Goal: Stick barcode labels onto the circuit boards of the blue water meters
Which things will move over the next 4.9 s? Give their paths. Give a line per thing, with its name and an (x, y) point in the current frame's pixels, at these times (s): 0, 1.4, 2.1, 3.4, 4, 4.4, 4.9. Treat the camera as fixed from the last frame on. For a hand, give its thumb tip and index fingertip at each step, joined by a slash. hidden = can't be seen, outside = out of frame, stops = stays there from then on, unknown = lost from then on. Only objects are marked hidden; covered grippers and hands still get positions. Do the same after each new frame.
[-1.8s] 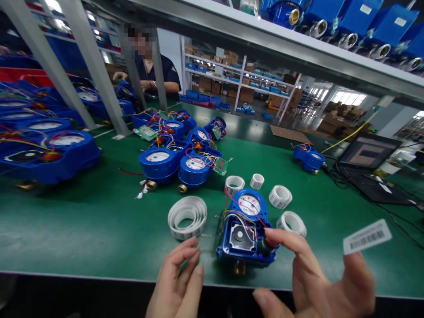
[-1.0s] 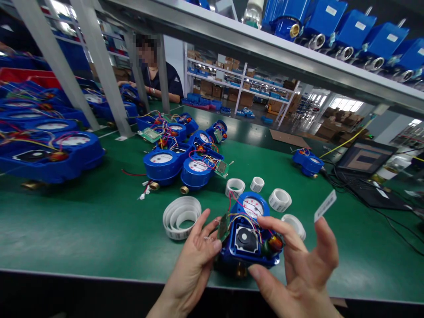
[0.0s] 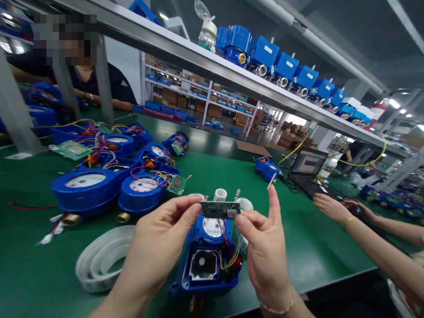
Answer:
blue water meter: (209, 252) (209, 252) (209, 252) (209, 252) (209, 252) (209, 252) (218, 253)
green circuit board: (220, 209) (212, 207) (210, 209) (211, 205) (218, 201) (220, 199) (221, 196)
barcode label: (272, 181) (221, 237) (216, 242) (221, 303) (223, 287) (223, 282) (226, 276)
left hand: (203, 206)/(202, 203) (207, 188)/(207, 194) (205, 190)/(206, 197) (196, 207)/(196, 201) (206, 205)/(203, 197) (209, 206)/(205, 195) (209, 198)/(206, 192)
right hand: (239, 214)/(270, 191) (220, 229)/(233, 232) (215, 231)/(229, 235) (232, 299)/(231, 304) (233, 284)/(233, 290) (233, 283)/(233, 287) (226, 279)/(244, 267)

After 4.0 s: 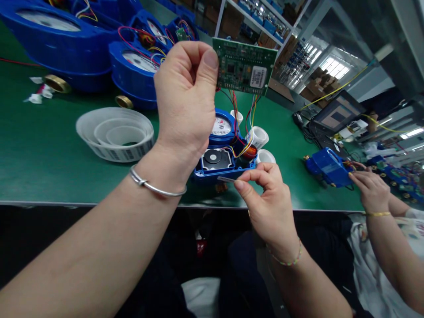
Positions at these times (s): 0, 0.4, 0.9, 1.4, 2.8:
blue water meter: (224, 150) (224, 150) (222, 151) (220, 151) (278, 159)
green circuit board: (243, 66) (246, 68) (246, 67) (245, 69) (287, 169)
barcode label: (227, 179) (226, 176) (231, 171) hidden hidden
left hand: (226, 59)/(218, 59) (230, 63)/(221, 59) (231, 54)/(222, 59) (227, 49)/(225, 58) (288, 165)/(282, 153)
right hand: (238, 179)/(237, 183) (238, 178)/(236, 182) (231, 174)/(251, 169) (241, 169)/(255, 152) (291, 175)/(308, 163)

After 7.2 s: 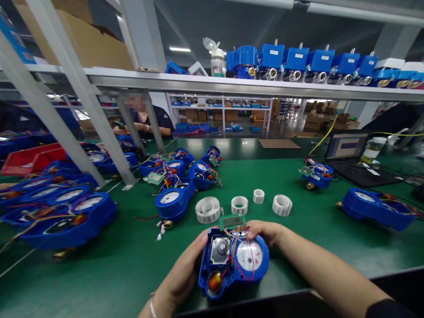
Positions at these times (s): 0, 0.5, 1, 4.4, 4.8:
blue water meter: (233, 259) (229, 254) (229, 247) (221, 230) (221, 230)
green circuit board: (234, 223) (211, 228) (206, 229) (204, 237) (203, 245)
left hand: (209, 234)/(219, 230) (206, 260)/(208, 259) (211, 259)/(205, 259) unknown
right hand: (235, 228)/(228, 230) (260, 271)/(256, 233) (244, 304)/(253, 228) (210, 256)/(193, 235) (209, 267)/(193, 238)

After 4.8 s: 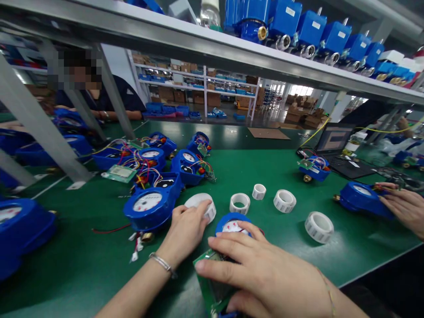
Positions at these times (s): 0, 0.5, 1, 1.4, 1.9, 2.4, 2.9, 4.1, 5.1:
green circuit board: (213, 281) (211, 291) (210, 287) (210, 281) stops
large coiled label roll: (201, 208) (172, 243) (165, 232) (200, 205) (201, 209) stops
white barcode label roll: (240, 203) (240, 203) (240, 203) (240, 203) (244, 194) (232, 237) (222, 281) hidden outside
left hand: (208, 215)/(212, 203) (166, 253)/(139, 240) (174, 247)/(160, 230) (214, 216)/(214, 207) (192, 218)/(196, 206) (208, 247)/(209, 238) (191, 266)/(192, 252) unknown
right hand: (228, 315)/(197, 274) (227, 317)/(191, 280) (225, 313)/(191, 278) (253, 208)/(243, 202) (253, 203)/(252, 207) (249, 254)/(251, 263) (249, 308)/outside unknown

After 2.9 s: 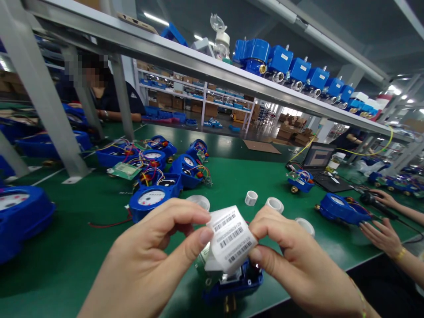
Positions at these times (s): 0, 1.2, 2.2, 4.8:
white barcode label roll: (230, 238) outside outside outside
left hand: (207, 230)/(208, 222) outside outside/(145, 302) unknown
right hand: (247, 255)/(250, 264) outside outside outside

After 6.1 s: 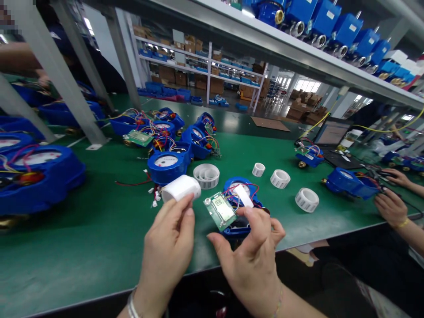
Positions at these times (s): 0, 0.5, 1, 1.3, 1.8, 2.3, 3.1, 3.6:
green circuit board: (221, 210) (222, 208) (262, 183) (263, 183) (264, 184) (269, 181) (256, 181) (258, 175)
white barcode label roll: (181, 191) (197, 186) (227, 150) (238, 153) (243, 152) (241, 148) (233, 152) (236, 154)
barcode label: (243, 196) (249, 198) (267, 187) (277, 181) (294, 171) (271, 209) (262, 244) (250, 236)
left hand: (193, 209)/(196, 195) (206, 210)/(210, 196) (243, 192)/(242, 161) (255, 210)/(255, 158) (257, 202)/(257, 163) (256, 190)/(262, 165) (255, 196)/(247, 165) (258, 197)/(246, 166)
right hand: (220, 233)/(244, 212) (227, 227)/(251, 208) (280, 191)/(273, 180) (276, 193)/(273, 180) (298, 193)/(300, 184) (275, 204)/(287, 215) (261, 248)/(265, 248) (259, 237)/(260, 243)

